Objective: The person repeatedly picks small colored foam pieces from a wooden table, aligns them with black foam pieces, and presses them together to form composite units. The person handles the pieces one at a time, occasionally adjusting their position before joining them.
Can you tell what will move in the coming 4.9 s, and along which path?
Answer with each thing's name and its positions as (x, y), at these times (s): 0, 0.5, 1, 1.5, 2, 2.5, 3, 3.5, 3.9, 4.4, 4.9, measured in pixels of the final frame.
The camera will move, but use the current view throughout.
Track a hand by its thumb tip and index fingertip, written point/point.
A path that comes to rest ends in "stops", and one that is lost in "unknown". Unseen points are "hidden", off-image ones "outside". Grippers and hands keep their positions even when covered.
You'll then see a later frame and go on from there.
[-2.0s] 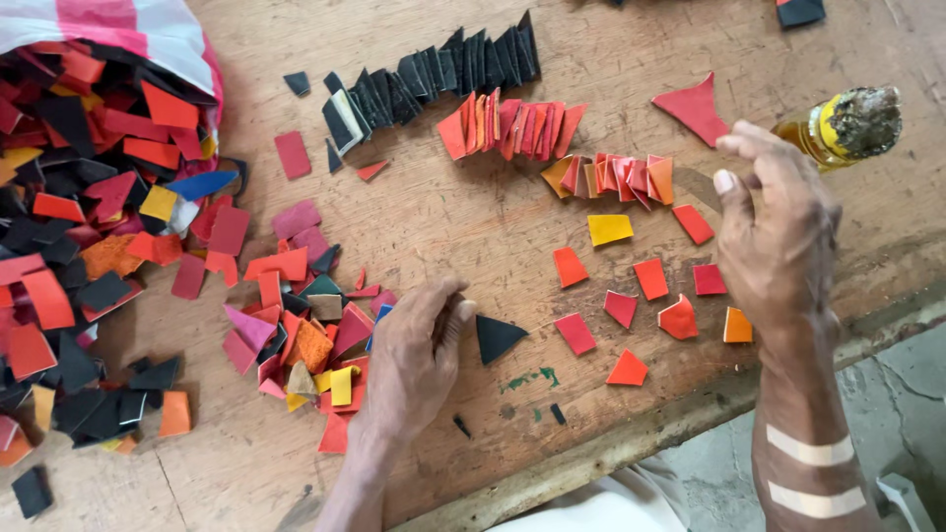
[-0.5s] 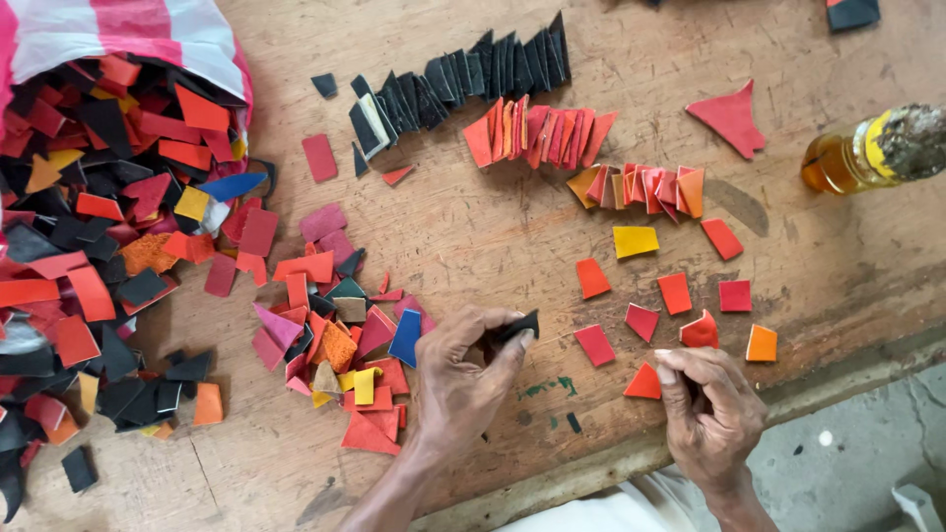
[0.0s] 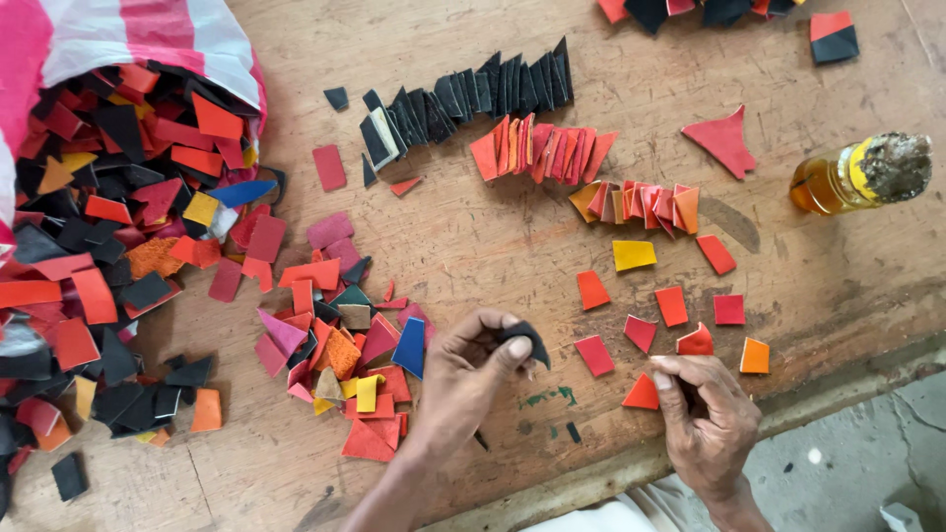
black triangular foam piece: (526, 340) (515, 354) (508, 353) (526, 314) (506, 299) (498, 285) (497, 291) (499, 301) (496, 300) (492, 303) (501, 309)
orange foam piece: (686, 208) (686, 208) (686, 208) (686, 208) (624, 204) (630, 198) (634, 192) (644, 200) (652, 206) (562, 295) (546, 306)
left hand: (528, 345)/(522, 336) (505, 360)/(507, 340) (520, 379)/(505, 357) (542, 335)/(535, 308) (518, 318)/(511, 292) (508, 299)/(502, 275) (505, 307)/(499, 282) (506, 318)/(498, 293) (503, 316)/(496, 290) (497, 310)/(495, 292) (506, 321)/(506, 302)
right hand: (661, 372)/(663, 359) (660, 393)/(662, 384) (652, 390)/(651, 381) (737, 357)/(737, 339) (649, 186)/(651, 160) (631, 181)/(645, 171) (616, 192)/(628, 171) (626, 194)/(633, 189) (649, 182)/(656, 184) (559, 302)/(563, 280) (545, 320)/(546, 294)

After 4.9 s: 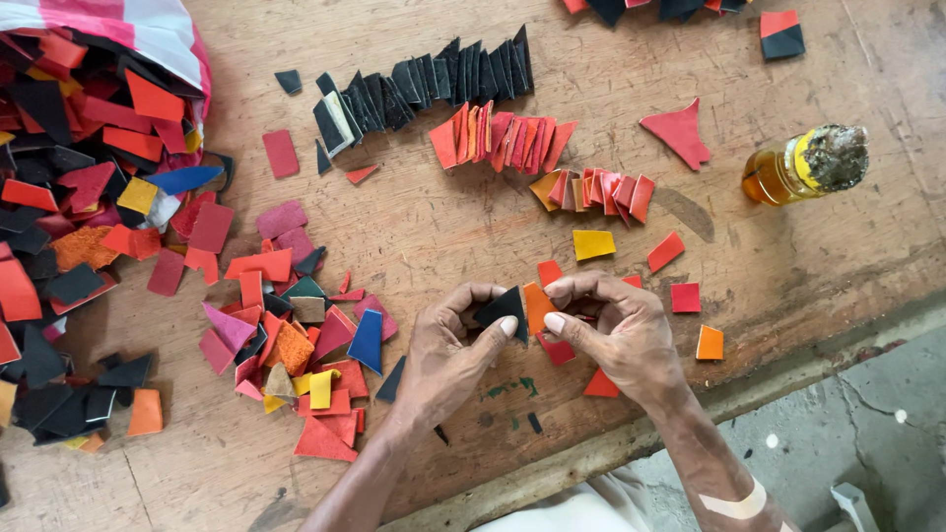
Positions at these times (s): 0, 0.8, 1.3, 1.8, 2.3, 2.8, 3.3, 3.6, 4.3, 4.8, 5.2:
black triangular foam piece: (504, 310) (511, 336) (513, 344) (513, 354) (518, 350) (522, 359) (530, 352) (528, 353) (523, 359) (527, 409) (618, 313)
orange foam piece: (538, 307) (538, 328) (536, 337) (533, 346) (542, 347) (547, 356) (562, 350) (561, 351) (552, 342) (551, 380) (648, 302)
left hand: (513, 323)/(511, 302) (513, 329)/(521, 322) (517, 337)/(523, 331) (517, 346)/(524, 338) (529, 358)/(536, 346) (538, 368)/(542, 356) (543, 381)/(540, 346) (540, 379)/(537, 348) (545, 384)/(546, 368) (538, 393)/(539, 390) (429, 329)/(433, 324)
right hand: (554, 321)/(553, 293) (551, 335)/(547, 309) (548, 341)/(546, 319) (540, 348)/(542, 332) (561, 350)/(555, 331) (558, 360)/(557, 347) (567, 371)/(564, 348) (564, 375)/(563, 348) (562, 375)/(557, 352) (553, 420)/(549, 393) (673, 356)/(663, 314)

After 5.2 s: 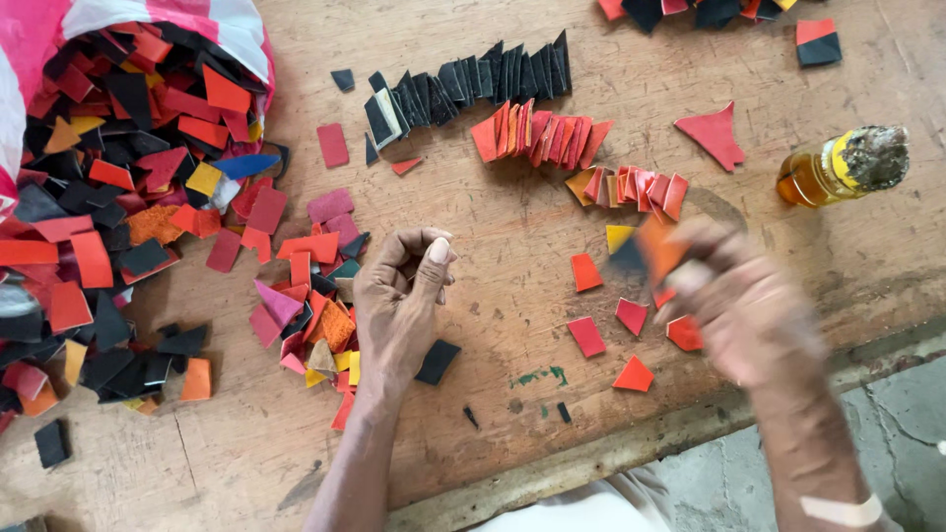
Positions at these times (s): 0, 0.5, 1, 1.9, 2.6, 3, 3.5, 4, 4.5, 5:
black triangular foam piece: (628, 257) (716, 41) stops
orange foam piece: (659, 248) (689, 43) stops
black four-sided foam piece: (438, 362) (443, 360) (521, 304) (525, 309) (519, 304) (520, 304) (524, 301) (522, 310) stops
small red rectangular foam piece: (690, 240) (690, 240) (688, 259) (557, 312) (546, 307) (544, 309) (548, 309) (544, 317) stops
left hand: (442, 244)/(446, 242) (434, 374)/(435, 343) (512, 304)/(515, 279) (526, 327)/(525, 298) (528, 329)/(517, 295) (528, 328)/(522, 295) (533, 326)/(526, 294) (525, 320)/(524, 292) (530, 328)/(531, 301) (527, 317)/(528, 294)
right hand: (680, 275)/(672, 235) (771, 249)/(776, 239) (714, 243)/(693, 221) (575, 321)/(573, 289) (556, 320)/(559, 288) (555, 323)/(555, 288) (552, 324)/(550, 293) (550, 325)/(549, 311) (546, 328)/(545, 315) (551, 319)/(548, 307)

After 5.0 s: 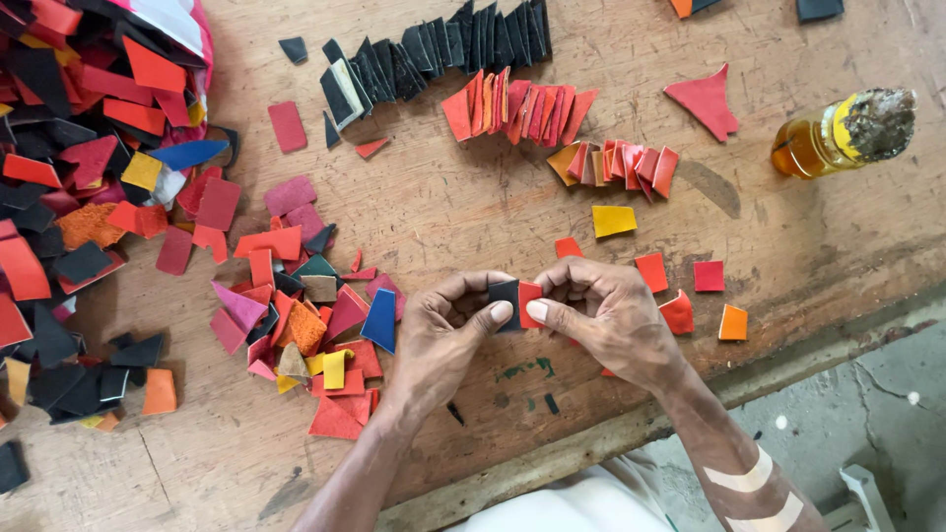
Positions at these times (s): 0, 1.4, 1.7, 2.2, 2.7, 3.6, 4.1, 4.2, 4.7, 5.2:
black four-sided foam piece: (504, 303) (518, 324) (519, 331) (524, 322) (514, 293) (550, 348) hidden hidden hidden hidden
small red rectangular foam piece: (529, 303) (542, 320) (543, 323) (543, 315) (540, 291) (564, 326) hidden hidden hidden hidden
left hand: (508, 307)/(509, 282) (516, 311)/(518, 299) (519, 312)/(521, 297) (524, 302)/(529, 288) (518, 314)/(522, 288) (452, 259)/(460, 261) (505, 328)/(493, 326) (504, 322)/(493, 318) (489, 289)/(481, 249) (385, 211)/(338, 160)
right hand: (533, 308)/(530, 294) (542, 302)/(537, 296) (538, 303)/(537, 300) (539, 300)/(536, 282) (538, 316)/(532, 290) (572, 328)/(561, 315) (646, 234)/(632, 220) (643, 232)/(632, 217) (556, 33)/outside (477, 12)/outside

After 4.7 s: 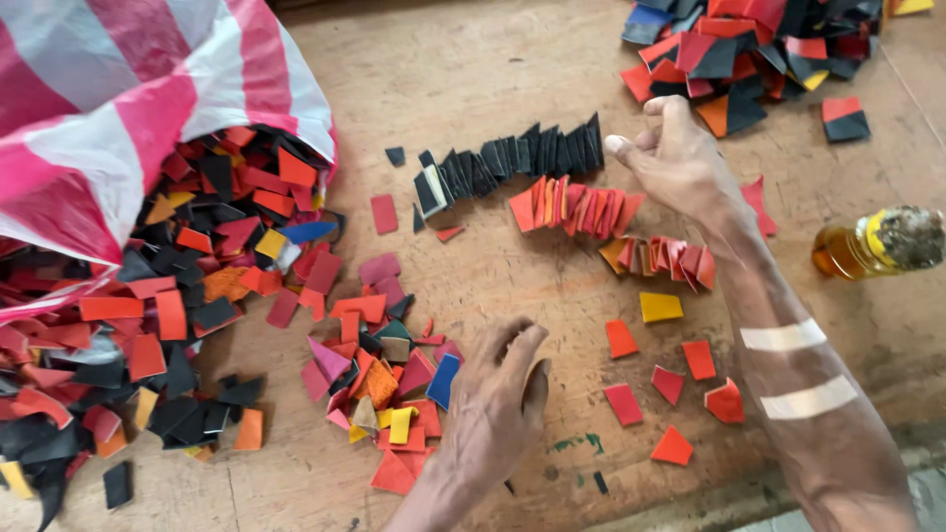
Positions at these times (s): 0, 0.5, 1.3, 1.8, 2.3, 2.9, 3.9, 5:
stack of black foam pieces: (508, 160) (500, 157) (476, 168) (505, 328) stops
large red three-pointed foam piece: (757, 204) (757, 204) (757, 204) (757, 204) (757, 204) (757, 204) (757, 204) (623, 369)
left hand: (542, 367)/(536, 328) (446, 285)/(410, 239) (467, 195)/(454, 149) (433, 348)/(465, 329) (539, 393)/(544, 382) (542, 396)/(544, 379) (574, 385)/(582, 368) (562, 392)/(568, 369)
right hand: (609, 143)/(654, 105) (541, 127)/(576, 102) (484, 148)/(498, 81) (535, 448)/(526, 401) (550, 435)/(543, 398) (554, 441)/(547, 417) (675, 379)/(665, 360) (631, 380)/(632, 344)

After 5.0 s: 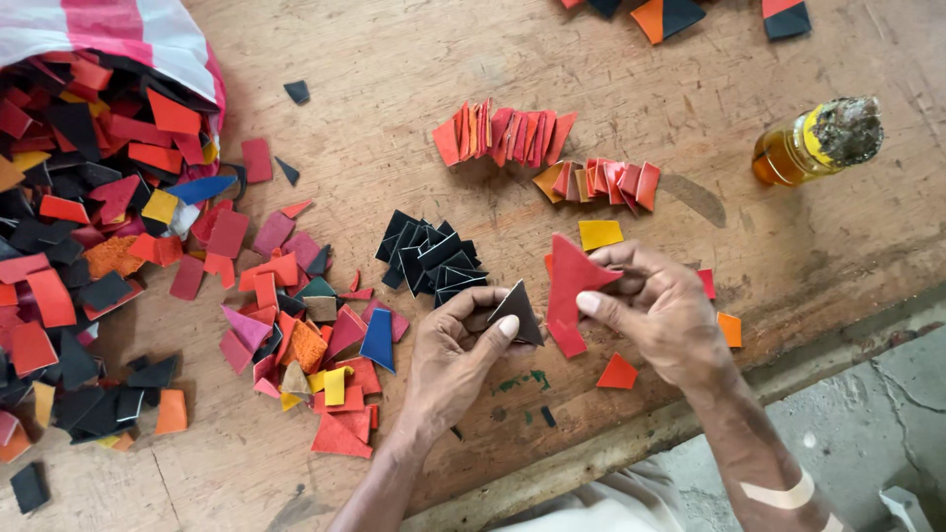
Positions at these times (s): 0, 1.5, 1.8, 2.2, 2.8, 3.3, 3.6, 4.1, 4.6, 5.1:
large red three-pointed foam piece: (572, 285) (553, 301) (554, 303) (552, 298) (552, 297) (558, 291) (554, 295) (559, 302) (554, 303) (559, 310)
left hand: (512, 321)/(518, 296) (526, 340)/(518, 291) (525, 339)/(521, 294) (530, 346)/(513, 283) (525, 339)/(499, 275) (526, 339)/(507, 276) (525, 337)/(513, 284) (530, 341)/(511, 282) (528, 338)/(520, 292) (528, 336)/(526, 301)
right hand: (584, 299)/(584, 261) (561, 343)/(560, 276) (563, 344)/(557, 279) (556, 345)/(557, 277) (546, 344)/(560, 277) (548, 336)/(559, 280) (551, 337)/(559, 282) (550, 340)/(563, 285) (552, 342)/(548, 294) (553, 342)/(544, 306)

